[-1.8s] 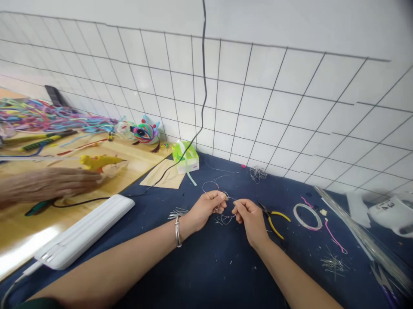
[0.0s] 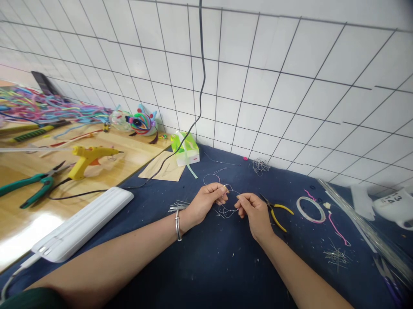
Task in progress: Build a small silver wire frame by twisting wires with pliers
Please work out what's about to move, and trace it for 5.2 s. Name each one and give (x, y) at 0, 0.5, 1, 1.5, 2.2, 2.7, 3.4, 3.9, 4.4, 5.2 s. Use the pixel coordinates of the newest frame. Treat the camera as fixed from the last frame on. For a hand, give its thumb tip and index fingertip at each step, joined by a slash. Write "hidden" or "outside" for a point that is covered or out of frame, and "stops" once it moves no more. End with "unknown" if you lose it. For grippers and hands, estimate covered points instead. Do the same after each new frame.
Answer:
looped silver wire frame: (226, 204) (208, 173) (205, 172) (213, 185) (240, 215) (236, 216) (239, 220) (239, 221) (236, 218) (229, 199)
short silver wire piece: (216, 212) (216, 212) (206, 206) (228, 197) (245, 202) (244, 201) (248, 204) (246, 206) (246, 196) (228, 177)
yellow-handled pliers: (274, 210) (274, 210) (274, 210) (274, 210) (274, 210) (274, 210) (274, 210) (274, 210) (274, 210) (270, 203)
left hand: (226, 189)/(230, 194) (198, 162)/(202, 164) (197, 162)/(202, 164) (209, 172)/(213, 175) (245, 198)/(243, 205) (243, 201)/(242, 206) (244, 203)/(245, 208) (246, 205)/(244, 208) (244, 204)/(242, 200) (232, 184)/(230, 183)
right hand: (243, 198)/(239, 201) (233, 203)/(231, 205) (208, 207)/(209, 208) (234, 200)/(230, 199) (251, 202)/(247, 205) (251, 199)/(248, 194) (256, 196)/(252, 193) (253, 198)/(249, 194) (256, 194)/(254, 188) (276, 211)/(274, 202)

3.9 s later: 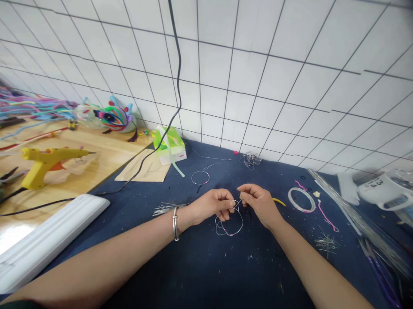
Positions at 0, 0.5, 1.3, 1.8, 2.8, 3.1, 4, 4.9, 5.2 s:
looped silver wire frame: (230, 221) (226, 217) (219, 197) (219, 201) (223, 210) (221, 211) stops
short silver wire piece: (237, 203) (237, 192) (216, 174) (219, 178) (224, 184) (223, 186) stops
yellow-handled pliers: (277, 201) (277, 201) (262, 197) (247, 203) (246, 205) (244, 207) stops
left hand: (236, 203)/(234, 206) (234, 202)/(232, 197) (220, 181)/(219, 180) (222, 185)/(221, 184) (226, 194)/(225, 193) (225, 193)/(224, 192) (226, 196)/(225, 195) stops
right hand: (244, 194)/(240, 190) (247, 190)/(245, 184) (269, 205)/(266, 195) (249, 211)/(247, 195) (250, 213)/(246, 199) (251, 213)/(244, 202) (250, 214)/(242, 204) stops

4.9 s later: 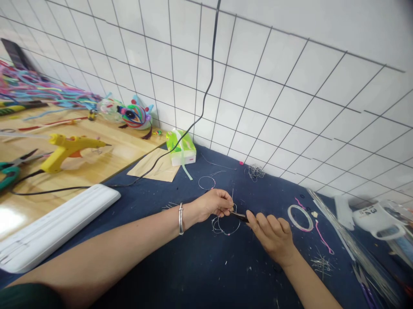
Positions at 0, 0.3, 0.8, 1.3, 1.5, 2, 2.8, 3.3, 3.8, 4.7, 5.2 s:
yellow-handled pliers: (247, 219) (247, 219) (247, 219) (248, 216) (248, 217) (248, 217) (250, 219) (258, 213) (257, 219) (254, 220) (251, 219)
right hand: (255, 225)/(248, 216) (254, 225)/(248, 216) (253, 224)/(248, 214) (254, 223)/(250, 212) (254, 223)/(249, 212) (252, 224)/(249, 212) (252, 225)/(251, 213) (256, 216)/(256, 208) (257, 222)/(256, 212) (256, 223)/(254, 212) (248, 222)/(252, 217)

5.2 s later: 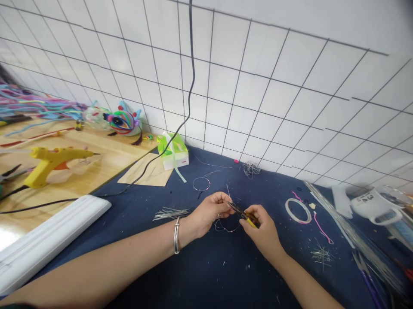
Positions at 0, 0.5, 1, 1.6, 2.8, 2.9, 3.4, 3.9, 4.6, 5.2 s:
looped silver wire frame: (226, 221) (229, 224) (228, 224) (228, 223) (224, 215) (224, 215) (224, 213) (225, 214) (221, 213) (224, 216)
short silver wire piece: (228, 192) (230, 194) (233, 195) (231, 194) (227, 188) (227, 188) hidden hidden (223, 183) (226, 186)
left hand: (233, 206)/(231, 204) (235, 209)/(234, 207) (234, 211)/(236, 207) (235, 208)/(236, 204) (232, 201)/(231, 201) (232, 201)/(232, 201) (230, 201)/(231, 202) (230, 205)/(232, 206) (227, 195)/(227, 196) (230, 201)/(229, 199)
right hand: (243, 220)/(247, 214) (243, 220)/(246, 217) (243, 220)/(245, 218) (242, 221)/(243, 219) (251, 221)/(248, 210) (251, 221)/(248, 210) (250, 220)/(248, 211) (251, 223)/(250, 215) (252, 220)/(253, 210) (248, 221)/(248, 212)

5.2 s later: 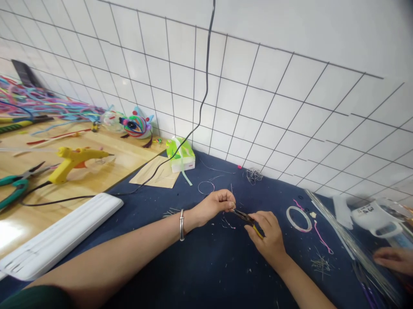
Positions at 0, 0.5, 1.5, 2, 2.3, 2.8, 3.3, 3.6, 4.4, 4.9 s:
looped silver wire frame: (228, 219) (226, 219) (228, 216) (228, 217) (228, 217) (231, 217) (234, 203) (234, 194) (231, 193) (229, 192)
short silver wire piece: (232, 191) (233, 192) (231, 191) (232, 191) (232, 191) (233, 191) (235, 179) (237, 167) stops
yellow-handled pliers: (251, 221) (251, 221) (255, 219) (251, 222) (252, 221) (251, 223) (263, 215) (265, 201) (256, 197) (257, 194)
left hand: (235, 205)/(234, 204) (233, 206)/(234, 203) (234, 203)/(232, 202) (235, 204)/(233, 203) (234, 203)/(233, 203) (235, 204)/(234, 202) (241, 193)/(239, 191) (241, 180)/(240, 178) (236, 183)/(235, 180) (237, 179)/(235, 178)
right hand: (251, 226)/(250, 217) (250, 226)/(250, 217) (254, 223)/(253, 214) (253, 227)/(252, 216) (252, 226)/(252, 215) (252, 227)/(252, 217) (262, 217)/(261, 208) (262, 204)/(261, 197) (254, 200)/(253, 194) (256, 197)/(254, 191)

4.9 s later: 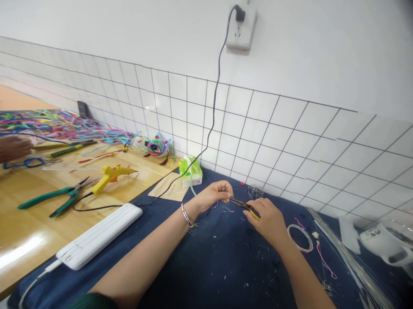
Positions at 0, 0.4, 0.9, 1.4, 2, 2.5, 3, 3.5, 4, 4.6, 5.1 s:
looped silver wire frame: (226, 205) (227, 204) (224, 205) (230, 212) (244, 233) (247, 237) (248, 236) (245, 235) (243, 232) (236, 215) (233, 213)
short silver wire piece: (231, 185) (231, 185) (231, 185) (237, 191) (252, 215) (252, 219) (252, 219) (251, 220) (251, 219) hidden hidden
yellow-handled pliers: (249, 208) (248, 208) (249, 212) (246, 222) (258, 232) (258, 232) (258, 232) (258, 232) (258, 232) (249, 230) (248, 227)
left hand: (233, 195)/(232, 194) (233, 195)/(232, 194) (231, 193)/(232, 189) (236, 202)/(238, 198) (251, 220)/(250, 221) (251, 223)/(250, 225) (251, 220)/(250, 224) (252, 220)/(250, 223) (252, 218)/(249, 223) (241, 198)/(241, 201) (239, 196)/(239, 199)
right hand: (249, 210)/(248, 205) (248, 211)/(247, 206) (248, 216)/(248, 210) (244, 232)/(243, 218) (255, 204)/(249, 210) (257, 205)/(252, 212) (256, 205)/(252, 212) (254, 206)/(250, 213) (253, 205)/(248, 209) (251, 243)/(250, 222) (252, 235)/(251, 229)

